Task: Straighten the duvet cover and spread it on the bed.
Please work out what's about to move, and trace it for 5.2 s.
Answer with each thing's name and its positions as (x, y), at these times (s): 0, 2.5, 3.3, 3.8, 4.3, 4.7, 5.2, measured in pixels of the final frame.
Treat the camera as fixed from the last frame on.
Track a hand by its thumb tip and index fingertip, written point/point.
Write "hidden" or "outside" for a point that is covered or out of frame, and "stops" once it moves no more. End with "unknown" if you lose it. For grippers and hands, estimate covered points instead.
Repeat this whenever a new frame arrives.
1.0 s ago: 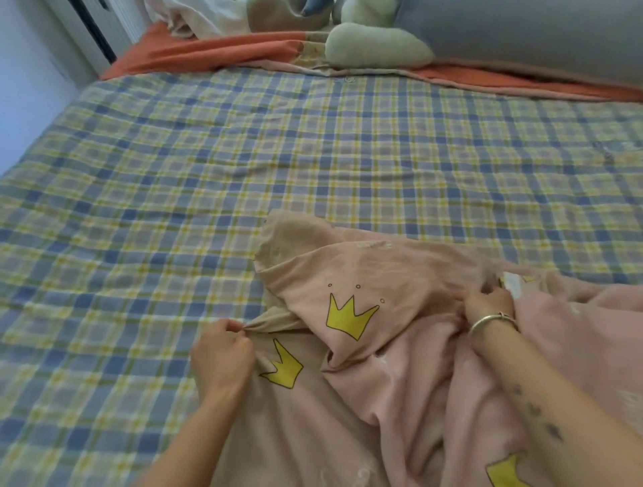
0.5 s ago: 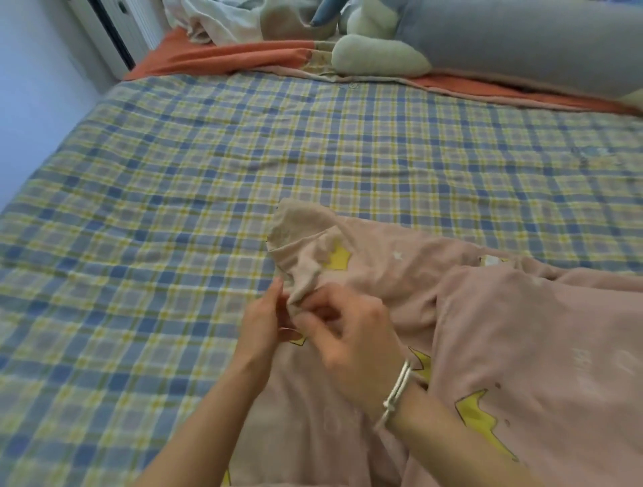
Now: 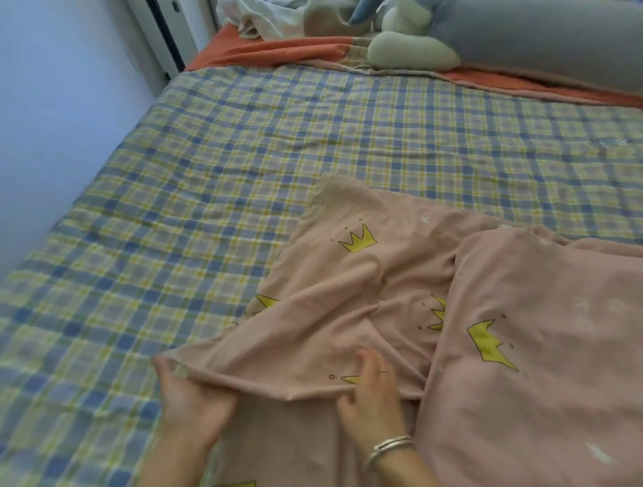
pink duvet cover with yellow crowns: (427, 341) (617, 403) (607, 379) (637, 442) (609, 484) outside (615, 470)
left hand: (181, 328)/(238, 321) (624, 458)/(605, 470) outside outside outside outside outside
right hand: (336, 423)/(351, 368) (543, 383)/(571, 327) outside/(618, 398) outside outside outside outside

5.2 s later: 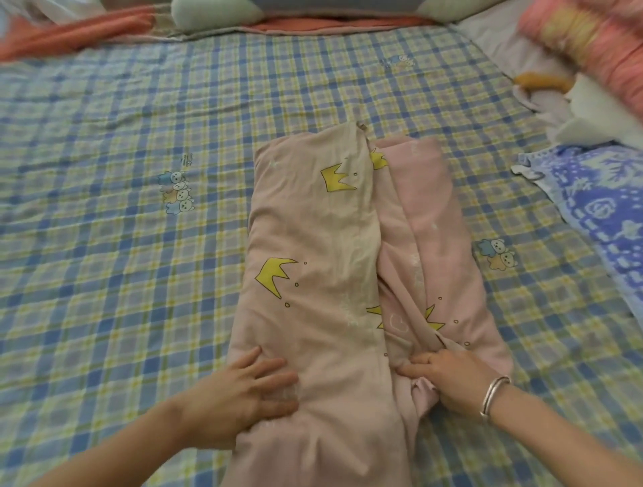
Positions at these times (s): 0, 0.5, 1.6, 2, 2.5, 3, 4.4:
pink duvet cover with yellow crowns: (362, 301) (365, 188) (359, 203) (353, 199) (352, 196) (372, 200) (542, 222)
left hand: (266, 422)/(290, 409) (276, 125)/(274, 134) (326, 158)/(318, 143) (324, 203)/(312, 209) (278, 184)/(269, 198) (300, 174)/(287, 183) (551, 293)/(544, 242)
right hand: (426, 384)/(387, 366) (454, 151)/(436, 155) (408, 154)/(419, 135) (397, 198)/(403, 209) (423, 198)/(460, 197) (442, 214)/(452, 218) (466, 178)/(482, 179)

